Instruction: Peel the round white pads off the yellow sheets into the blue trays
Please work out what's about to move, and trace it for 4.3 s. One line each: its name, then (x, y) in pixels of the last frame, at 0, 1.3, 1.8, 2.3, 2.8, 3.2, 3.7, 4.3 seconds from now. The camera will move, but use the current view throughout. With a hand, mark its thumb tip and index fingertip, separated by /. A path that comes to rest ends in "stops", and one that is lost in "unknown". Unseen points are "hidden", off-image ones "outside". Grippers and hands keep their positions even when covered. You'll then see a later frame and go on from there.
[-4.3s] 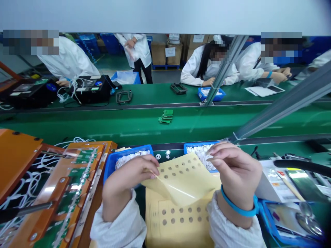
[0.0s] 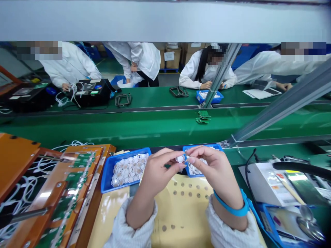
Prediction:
small round white plastic part: (180, 159) (180, 160) (181, 160) (181, 160) (180, 160) (181, 160) (179, 157) (163, 152)
small round adhesive pad: (186, 159) (182, 159) (182, 159) (182, 159) (181, 159) (182, 159) (179, 157) (163, 151)
left hand: (184, 163)/(186, 154) (184, 161)/(184, 157) (184, 162)/(185, 158) (185, 162)/(185, 159) (184, 162)/(185, 158) (185, 162)/(185, 156) (184, 161)/(182, 154) (166, 152)/(163, 151)
right hand: (187, 157)/(189, 160) (182, 156)/(183, 161) (182, 156)/(183, 161) (182, 156)/(184, 160) (183, 156)/(184, 160) (184, 155)/(184, 160) (186, 155)/(188, 159) (196, 151)/(200, 146)

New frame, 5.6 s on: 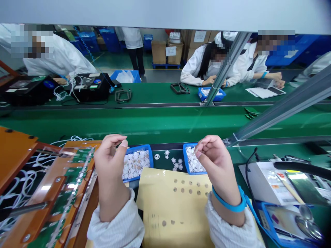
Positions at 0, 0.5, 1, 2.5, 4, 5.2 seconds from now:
yellow sheet of round pads: (178, 203) (178, 204) (168, 197) (177, 183) (172, 190) (179, 206)
left hand: (126, 141)/(127, 139) (174, 185)/(178, 173) (163, 174)/(168, 167) (169, 175)/(168, 165) (168, 178)/(161, 182) (170, 174)/(171, 164)
right hand: (196, 151)/(201, 145) (197, 150)/(201, 146) (168, 175)/(164, 165) (168, 177)/(168, 163) (168, 176)/(171, 176) (202, 149)/(203, 152)

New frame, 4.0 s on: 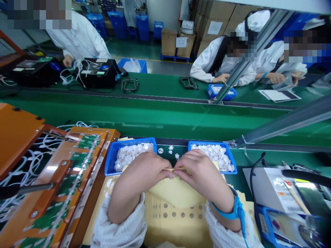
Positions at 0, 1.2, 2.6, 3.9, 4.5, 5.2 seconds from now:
yellow sheet of round pads: (178, 186) (182, 202) stops
small round adhesive pad: hidden (213, 148) (208, 152) (197, 154) (203, 151) (202, 151)
left hand: (173, 173)/(166, 177) (175, 169)/(176, 159) (193, 150)/(194, 147) (195, 157)/(196, 150) (190, 151)/(191, 143) (188, 152)/(190, 143)
right hand: (173, 171)/(177, 172) (214, 148)/(216, 152) (210, 151)/(211, 155) (198, 152)/(198, 157) (205, 149)/(205, 154) (204, 149)/(205, 154)

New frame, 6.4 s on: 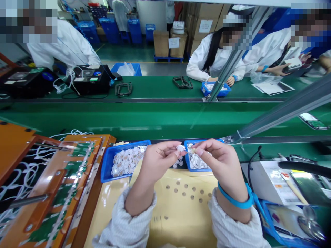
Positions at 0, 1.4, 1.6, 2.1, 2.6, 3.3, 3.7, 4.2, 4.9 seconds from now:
small round white plastic part: (181, 149) (179, 151) (180, 152) (178, 152) (180, 152) (183, 155) stops
small round adhesive pad: (193, 150) (193, 150) (193, 150) (193, 150) (193, 151) (185, 155) stops
left hand: (182, 152)/(182, 145) (179, 155)/(180, 146) (179, 156)/(182, 148) (178, 154)/(181, 148) (183, 156)/(183, 147) (188, 158)/(189, 152) stops
right hand: (195, 148)/(196, 153) (195, 148)/(196, 152) (195, 147)/(196, 152) (194, 147)/(195, 153) (194, 149)/(196, 153) (187, 153)/(188, 158) stops

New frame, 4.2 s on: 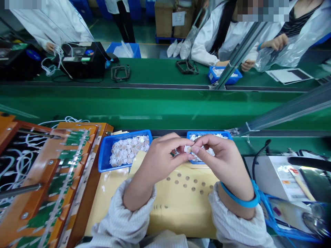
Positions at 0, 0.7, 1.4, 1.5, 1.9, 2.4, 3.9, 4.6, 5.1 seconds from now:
left hand: (194, 151)/(195, 146) (194, 151)/(195, 145) (192, 152)/(195, 144) (192, 153)/(195, 144) (193, 152)/(195, 146) (199, 149)/(196, 146) (198, 155)/(194, 148) (193, 144)/(190, 145) (203, 152)/(184, 149)
right hand: (191, 146)/(192, 151) (191, 145)/(192, 150) (191, 144)/(191, 149) (191, 144)/(191, 149) (191, 145)/(193, 150) (195, 145)/(195, 150) (194, 151)/(195, 156) (194, 151)/(196, 158) (188, 151)/(190, 157)

